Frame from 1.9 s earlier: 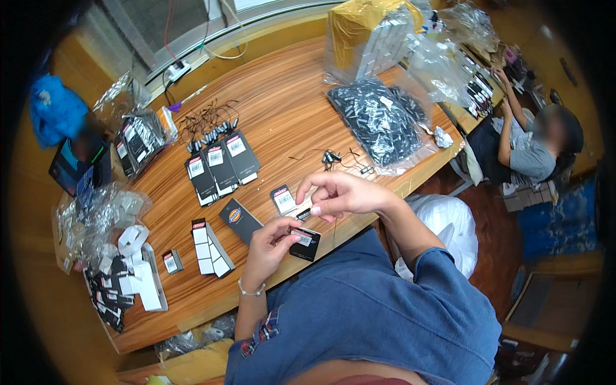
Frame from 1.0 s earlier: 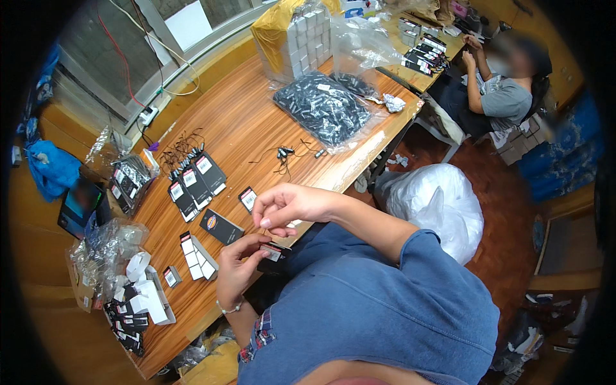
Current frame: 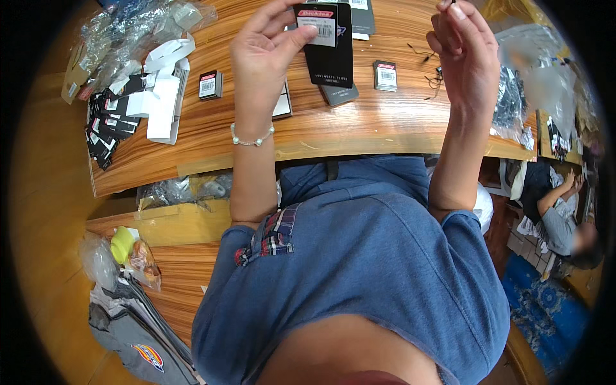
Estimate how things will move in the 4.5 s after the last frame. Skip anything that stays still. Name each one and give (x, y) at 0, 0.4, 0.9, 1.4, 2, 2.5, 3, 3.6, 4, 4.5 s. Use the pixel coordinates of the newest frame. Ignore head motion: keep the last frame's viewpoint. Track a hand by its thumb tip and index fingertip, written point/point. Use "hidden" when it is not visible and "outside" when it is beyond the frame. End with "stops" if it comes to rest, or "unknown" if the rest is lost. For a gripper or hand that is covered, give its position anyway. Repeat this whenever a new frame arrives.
black hang tag with barcode label: (326, 43) (356, 39) (376, 40) (369, 35) (363, 38) (362, 37) (365, 36) (366, 39) (379, 53) (370, 46)
black string with plastic seal: (449, 5) (395, 69) (388, 77) (392, 76) (385, 61) (367, 73) (362, 74) (364, 66) (377, 70) (377, 60)
left hand: (321, 32)/(314, 1) (356, 31)/(347, 6) (378, 38)/(371, 13) (368, 37)/(365, 14) (365, 40)/(366, 21) (365, 45)/(365, 26) (367, 39)/(368, 25) (359, 47)/(361, 29) (362, 58)/(364, 49) (275, 64)/(268, 38)
right hand: (458, 12)/(444, 9) (383, 36)/(386, 39) (392, 40)/(395, 43) (385, 32)/(387, 35) (377, 34)/(374, 41) (377, 37)/(375, 42) (374, 34)/(370, 40) (369, 44)/(367, 34) (401, 30)/(396, 30) (425, 1)/outside

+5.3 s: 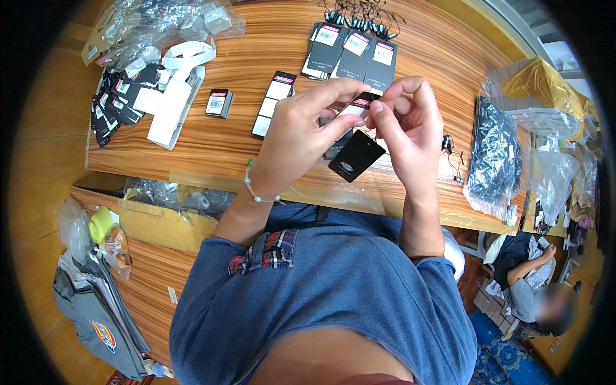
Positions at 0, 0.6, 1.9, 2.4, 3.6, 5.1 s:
black hang tag with barcode label: (357, 156) (358, 154) (349, 153) (346, 157) (365, 111) (355, 125)
black string with plastic seal: (374, 134) (376, 131) (370, 132) hidden (394, 96) (364, 111)
long tag with white panels: (352, 111) (362, 112) (379, 100) (378, 102) hidden hidden
left hand: (358, 121)/(361, 87) (368, 118)/(372, 94) (367, 112)/(383, 102) (365, 121)/(379, 117) (364, 115)/(361, 94) (352, 116)/(359, 101)
right hand: (375, 106)/(386, 97) (383, 107)/(395, 99) (387, 103)/(398, 90) (417, 92)/(408, 91) (479, 88)/(472, 75) (378, 118)/(387, 108)

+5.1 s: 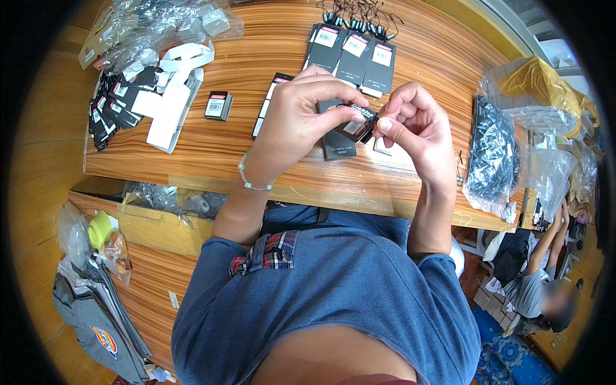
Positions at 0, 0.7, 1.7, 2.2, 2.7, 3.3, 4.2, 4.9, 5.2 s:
black hang tag with barcode label: (357, 126) (341, 141) (366, 137) (329, 52) (324, 50) stops
black string with plastic seal: (366, 113) (363, 119) (414, 78) (356, 2) (340, 9) (335, 9) hidden hidden hidden
left hand: (354, 118)/(361, 103) (359, 122)/(363, 111) (371, 125)/(373, 80) (333, 36)/(337, 21) (328, 35)/(330, 23) (287, 29)/(268, 5) (201, 63)/(170, 53) (393, 373)/(415, 357) (409, 358)/(420, 351)
right hand: (380, 120)/(389, 110) (373, 124)/(380, 111) (425, 76)/(413, 73) outside outside outside outside unknown

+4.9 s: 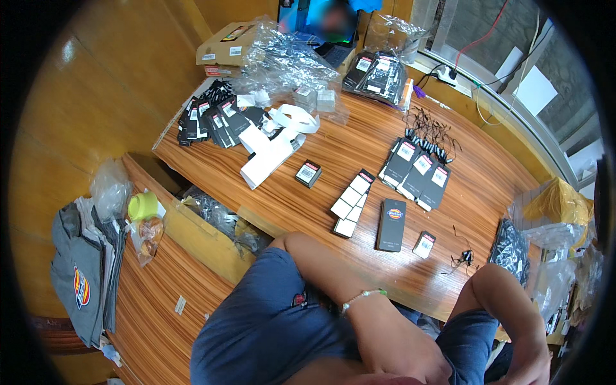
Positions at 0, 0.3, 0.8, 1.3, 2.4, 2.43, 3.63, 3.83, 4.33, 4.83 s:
black Dickies hang tag: (391, 225) (391, 225) (391, 225) (391, 225) (391, 225) (391, 225) (393, 234) (396, 233) (414, 242) (414, 236)
small barcode tag: (424, 244) (424, 244) (424, 244) (424, 244) (424, 244) (424, 244) (429, 240) (431, 240) (416, 235) (413, 224)
left hand: outside outside outside outside (429, 239)/(446, 227) (427, 230)/(443, 217) (391, 230)/(397, 208) (398, 228)/(403, 209) (414, 230)/(421, 216) (410, 220)/(416, 206)

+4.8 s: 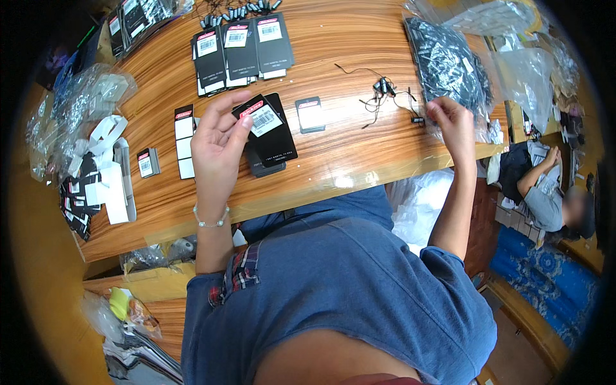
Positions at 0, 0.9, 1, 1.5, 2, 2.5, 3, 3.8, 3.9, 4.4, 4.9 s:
black Dickies hang tag: (270, 131) (352, 181) (347, 183) (310, 196) (290, 179) (246, 130) (227, 115) (247, 106) (254, 104) (256, 136) (291, 124)
small barcode tag: (260, 116) (295, 153) (300, 159) (327, 188) (301, 162) (261, 110) (245, 99) (261, 100) (266, 100) (251, 95) (237, 90)
black string with plastic seal: (418, 120) (387, 140) (385, 136) (358, 134) (307, 117) (350, 120) (283, 99) (281, 138) hidden hidden hidden
left hand: (250, 117)/(247, 95) (354, 172)/(367, 164) (353, 172)/(362, 164) (332, 176)/(344, 168) (298, 149)/(308, 138) (257, 107)/(256, 87) (249, 103)/(239, 88) (263, 106)/(259, 91) (266, 110)/(262, 92) (230, 99)/(229, 88) (257, 78)/(241, 68)
right hand: (431, 105)/(433, 105) (377, 147)/(382, 138) (370, 143)/(371, 135) (365, 145)/(354, 127) (432, 105)/(419, 74) (347, 91)/(335, 97) (283, 106)/(294, 110) (280, 102)/(293, 108) (282, 101)/(290, 114) (256, 112)/(254, 119) (302, 94)/(292, 95)

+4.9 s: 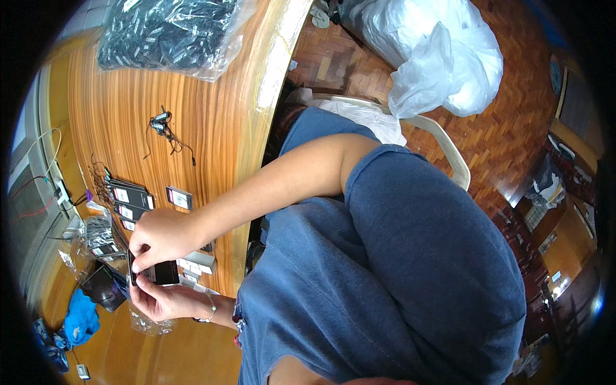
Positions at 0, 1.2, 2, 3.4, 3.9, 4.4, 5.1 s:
black Dickies hang tag: (158, 271) (153, 295) (172, 296) (169, 278) (165, 275) (169, 273) (162, 275)
black string with plastic seal: hidden (155, 295) (167, 296) (169, 278) (165, 276) (134, 265) (130, 268)
long tag with white panels: hidden (182, 263) (180, 282) (141, 285) (137, 285) (144, 290) hidden
left hand: (135, 280)/(132, 278) (170, 253)/(155, 251) (172, 275)/(160, 274) (146, 275)/(136, 274) (145, 276)/(136, 278) (150, 278)/(141, 280) (151, 266)/(144, 271)
right hand: (140, 270)/(145, 259) (124, 300)/(120, 296) (147, 295)/(134, 290) (139, 270)/(123, 270) (135, 272)/(118, 264) (127, 266)/(129, 263) (93, 270)/(96, 262)

